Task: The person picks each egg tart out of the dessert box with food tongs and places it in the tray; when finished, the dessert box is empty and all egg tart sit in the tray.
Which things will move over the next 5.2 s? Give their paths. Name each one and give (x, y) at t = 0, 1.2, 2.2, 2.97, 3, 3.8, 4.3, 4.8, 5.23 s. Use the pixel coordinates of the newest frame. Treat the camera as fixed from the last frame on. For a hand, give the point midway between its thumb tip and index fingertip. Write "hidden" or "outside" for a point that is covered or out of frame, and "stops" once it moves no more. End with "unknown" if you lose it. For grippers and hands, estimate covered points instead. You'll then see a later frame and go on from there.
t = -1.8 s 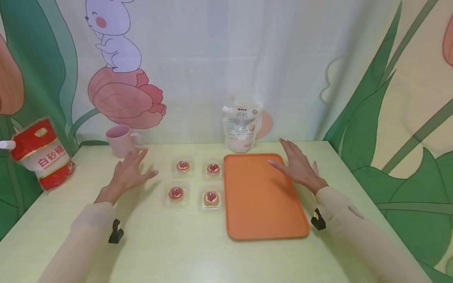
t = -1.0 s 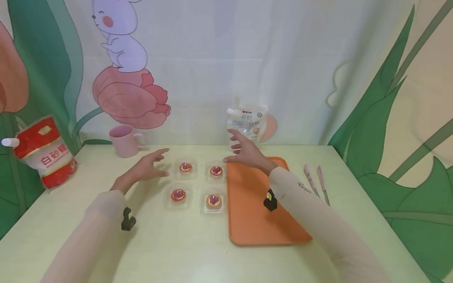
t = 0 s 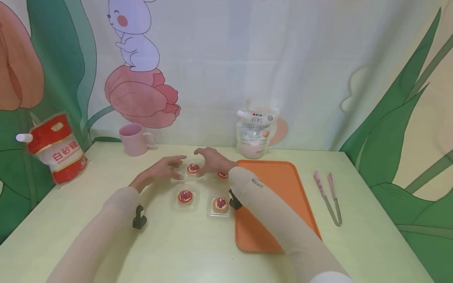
clear plastic dessert box lid: (193, 167) (193, 168) (193, 168) (193, 167) (193, 167) (192, 165) (195, 161) (203, 156) (202, 152)
right hand: (198, 162) (195, 167) (195, 166) (194, 164) (194, 164) (193, 161) (196, 158) (205, 153) (204, 149)

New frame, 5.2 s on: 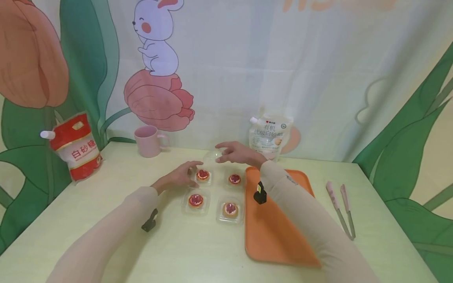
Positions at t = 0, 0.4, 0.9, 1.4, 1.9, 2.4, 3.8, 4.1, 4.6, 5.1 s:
clear plastic dessert box lid: (214, 156) (213, 154) (210, 150) (208, 154) (206, 144) (205, 140) (204, 152) (203, 154) (205, 156) (207, 158)
left hand: (203, 172) (201, 169) (198, 147) (206, 143) (203, 139) (201, 139) (197, 150) (197, 150) (199, 153) (200, 155)
right hand: (216, 153) (217, 150) (217, 146) (215, 145) (216, 136) (216, 138) (212, 150) (212, 151) (214, 154) (214, 156)

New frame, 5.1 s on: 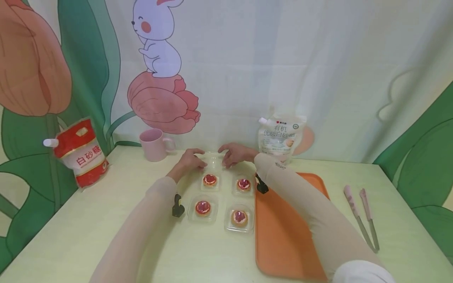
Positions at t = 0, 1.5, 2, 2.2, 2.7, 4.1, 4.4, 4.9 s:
left hand: (207, 157) (228, 162) (240, 175) (240, 178) stops
right hand: (222, 158) (246, 163) (248, 177) stops

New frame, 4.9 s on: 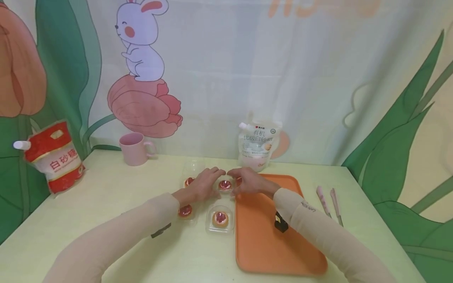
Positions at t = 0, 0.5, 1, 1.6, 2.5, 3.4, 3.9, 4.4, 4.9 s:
clear plastic dessert box lid: (225, 184) (225, 183) (225, 182) (228, 176) (248, 173) (251, 168) (239, 154) (225, 164) (207, 161)
left hand: (225, 181) (225, 181) (224, 180) (226, 179) (225, 182) (226, 180) (228, 149) (220, 149) (203, 154)
right hand: (229, 180) (228, 180) (227, 179) (232, 174) (248, 171) (249, 168) (243, 153) (232, 151) (215, 153)

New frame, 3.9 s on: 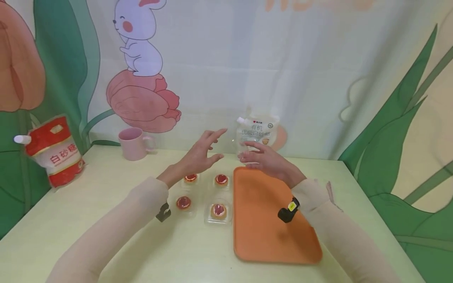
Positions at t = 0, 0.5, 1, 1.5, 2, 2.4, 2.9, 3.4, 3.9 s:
clear plastic dessert box lid: (236, 149) (223, 158) (206, 156) (190, 157) (172, 159) (162, 161) (156, 162) (158, 168) (159, 170)
left hand: (226, 143) (218, 144) (202, 149) (184, 152) (167, 154) (159, 157) (153, 159) (155, 164) (157, 166)
right hand: (241, 148) (230, 146) (213, 148) (197, 151) (182, 155) (173, 158) (167, 161) (167, 165) (168, 168)

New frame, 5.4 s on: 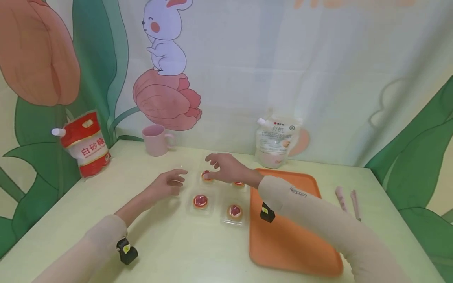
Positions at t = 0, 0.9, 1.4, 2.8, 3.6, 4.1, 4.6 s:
clear plastic dessert box lid: (200, 201) (200, 201) (201, 200) (202, 198) (202, 196) (204, 190) (210, 182)
left hand: (188, 177) (201, 195) stops
right hand: (207, 167) (205, 196) (201, 196) (201, 193) (202, 193) (205, 188) (214, 183)

